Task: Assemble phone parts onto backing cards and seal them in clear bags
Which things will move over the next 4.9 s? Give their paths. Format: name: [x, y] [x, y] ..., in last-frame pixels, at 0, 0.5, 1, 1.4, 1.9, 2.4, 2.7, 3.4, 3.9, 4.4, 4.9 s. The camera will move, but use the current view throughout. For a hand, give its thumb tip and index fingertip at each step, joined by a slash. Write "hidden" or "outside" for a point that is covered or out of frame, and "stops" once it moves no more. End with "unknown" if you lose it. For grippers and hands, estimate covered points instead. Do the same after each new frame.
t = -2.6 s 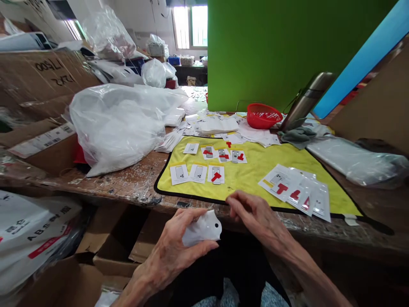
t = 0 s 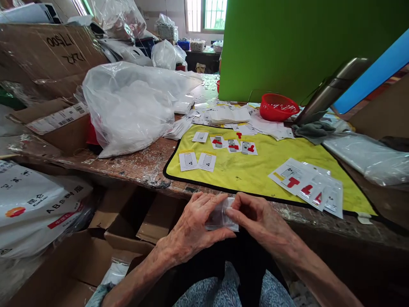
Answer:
clear zip bag with white back: [222, 216] [224, 224] [218, 219] [233, 206] [245, 197] [239, 235] [234, 250] [230, 256] [224, 258] [233, 234] [279, 179]
backing card with red phone part: [224, 217] [222, 224] [213, 224] [230, 211] [241, 201] [235, 221] [232, 232] [224, 258] [215, 262] [229, 240] [276, 183]
left hand: [234, 236]/[230, 197] [234, 231]/[229, 206] [229, 201]/[223, 208] [242, 182]/[236, 189] [260, 180]/[247, 189] [247, 224]/[228, 242] [232, 242]/[221, 261] [229, 235]/[225, 247] [233, 244]/[223, 252] [238, 219]/[229, 227] [276, 151]/[268, 164]
right hand: [228, 210]/[239, 217] [217, 220]/[216, 222] [233, 197]/[233, 216] [242, 191]/[241, 200] [261, 185]/[257, 198] [237, 230]/[255, 250] [233, 244]/[245, 266] [227, 256]/[225, 263] [221, 253]/[219, 260] [235, 224]/[240, 238] [292, 165]/[297, 177]

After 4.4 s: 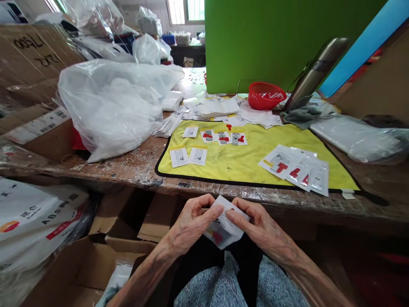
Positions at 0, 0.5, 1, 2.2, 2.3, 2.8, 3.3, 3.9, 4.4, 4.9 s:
clear zip bag with white back: [224, 223] [257, 169] [262, 171] [266, 164] stops
backing card with red phone part: [220, 229] [255, 173] [261, 173] [266, 166] stops
clear zip bag with white back: hidden hidden hidden [246, 125] [244, 134] [231, 168] [225, 177] [237, 196] [237, 205] [223, 196]
left hand: [226, 208]/[220, 216] [259, 139]/[253, 153] [252, 114]/[248, 116] [240, 131]/[238, 135] [240, 136]/[237, 141] [226, 170]/[222, 183] [234, 185]/[232, 198] [230, 179]/[227, 197] [244, 219]/[239, 194] [228, 204]/[223, 185]
right hand: [225, 213]/[231, 225] [273, 150]/[280, 162] [285, 158]/[280, 158] [256, 129]/[258, 140] [253, 135]/[256, 148] [242, 167]/[249, 177] [238, 187]/[238, 194] [246, 195]/[232, 192] [230, 199]/[234, 208] [253, 147]/[251, 153]

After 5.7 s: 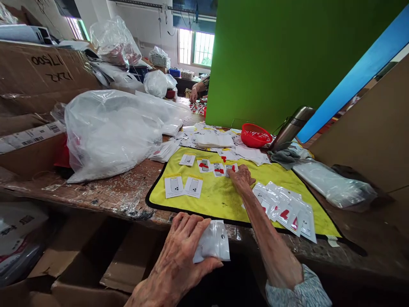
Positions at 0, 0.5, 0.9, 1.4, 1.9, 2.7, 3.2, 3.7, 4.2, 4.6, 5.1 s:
clear zip bag with white back: [213, 241] [207, 231] [206, 235] [219, 245] [216, 244] [202, 278] [198, 289] [206, 261] [221, 233] [250, 204] [244, 208]
backing card with red phone part: [232, 171] [241, 172] [238, 236] [223, 245] [213, 247] [193, 282] [186, 296] [199, 268] [219, 239] [250, 207] [244, 210]
left hand: [214, 257]/[214, 225] [217, 248]/[208, 227] [220, 258]/[210, 221] [222, 269]/[222, 228] [225, 270]/[222, 227] [219, 247]/[214, 257] [214, 259]/[211, 269] [216, 234]/[207, 242] [231, 204]/[219, 210] [236, 160]/[237, 163] [243, 153]/[242, 150]
right hand: [230, 171]/[234, 169] [237, 174]/[238, 173] [236, 242]/[238, 241] [225, 252]/[228, 238] [222, 241]/[231, 242] [216, 265]/[217, 272] [206, 277]/[203, 283] [222, 241]/[211, 248] [234, 215]/[240, 227] [262, 187]/[263, 188] [259, 193]/[255, 190]

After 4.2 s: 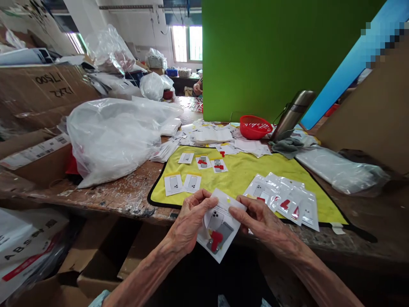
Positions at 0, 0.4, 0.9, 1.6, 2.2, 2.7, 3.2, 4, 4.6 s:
clear zip bag with white back: [219, 225] [250, 196] [248, 199] [250, 194] stops
backing card with red phone part: [217, 231] [249, 199] [245, 203] [249, 196] stops
clear zip bag with white back: hidden hidden hidden [243, 156] [218, 207] [228, 215] [222, 229] [212, 230] [192, 224]
left hand: [222, 197]/[213, 203] [233, 154]/[234, 157] [243, 146]/[242, 143] [231, 159]/[232, 159] [217, 207]/[213, 226] [221, 216]/[215, 217] [213, 212]/[215, 223] [219, 242]/[213, 220] [200, 234]/[191, 213]
right hand: [227, 207]/[236, 219] [261, 178]/[262, 180] [259, 185]/[255, 182] [252, 159]/[256, 171] [218, 210]/[228, 223] [227, 217]/[229, 225] [228, 230]/[229, 235] [213, 222]/[218, 230] [218, 166]/[223, 164]

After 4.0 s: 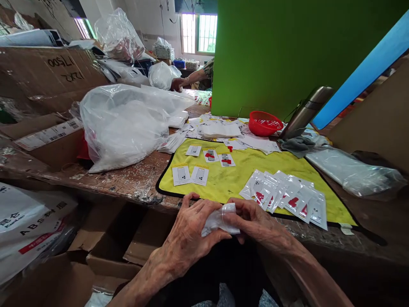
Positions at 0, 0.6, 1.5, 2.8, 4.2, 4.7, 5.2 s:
clear zip bag with white back: [221, 221] [202, 214] [201, 204] [215, 214] [223, 229] [224, 237] [216, 258]
backing card with red phone part: [227, 160] [227, 160] [229, 198] [217, 216] [215, 229] [216, 239] [211, 262]
left hand: [228, 232]/[223, 211] [208, 224]/[201, 203] [211, 217]/[202, 190] [222, 232]/[217, 199] [231, 254]/[227, 212] [234, 266]/[228, 218] [231, 238]/[219, 241]
right hand: [224, 212]/[227, 221] [226, 160]/[231, 158] [228, 201]/[229, 201] [221, 214]/[228, 215] [217, 227]/[216, 233] [216, 245]/[219, 247] [226, 241]/[225, 250]

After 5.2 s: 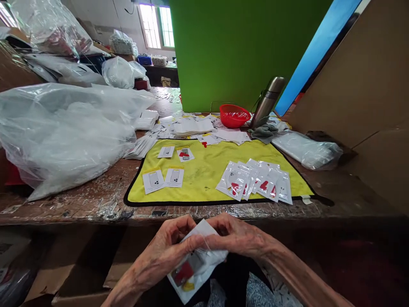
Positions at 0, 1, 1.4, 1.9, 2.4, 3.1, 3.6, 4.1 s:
clear zip bag with white back: [197, 260] [232, 193] [238, 184] [233, 189] stops
backing card with red phone part: [191, 267] [229, 199] [237, 191] [235, 193] stops
backing card with red phone part: [185, 154] [185, 154] [187, 154] [185, 154] [182, 153] [200, 173] stops
left hand: [205, 237]/[196, 243] [219, 166]/[213, 175] [188, 149]/[181, 150] [183, 160]/[181, 158] [182, 160]/[181, 159] [178, 153]/[183, 153] [167, 145]/[171, 145] [148, 139]/[150, 139]
right hand: [200, 242]/[202, 251] [239, 178]/[241, 191] [244, 165]/[245, 171] [197, 154]/[196, 159] unknown

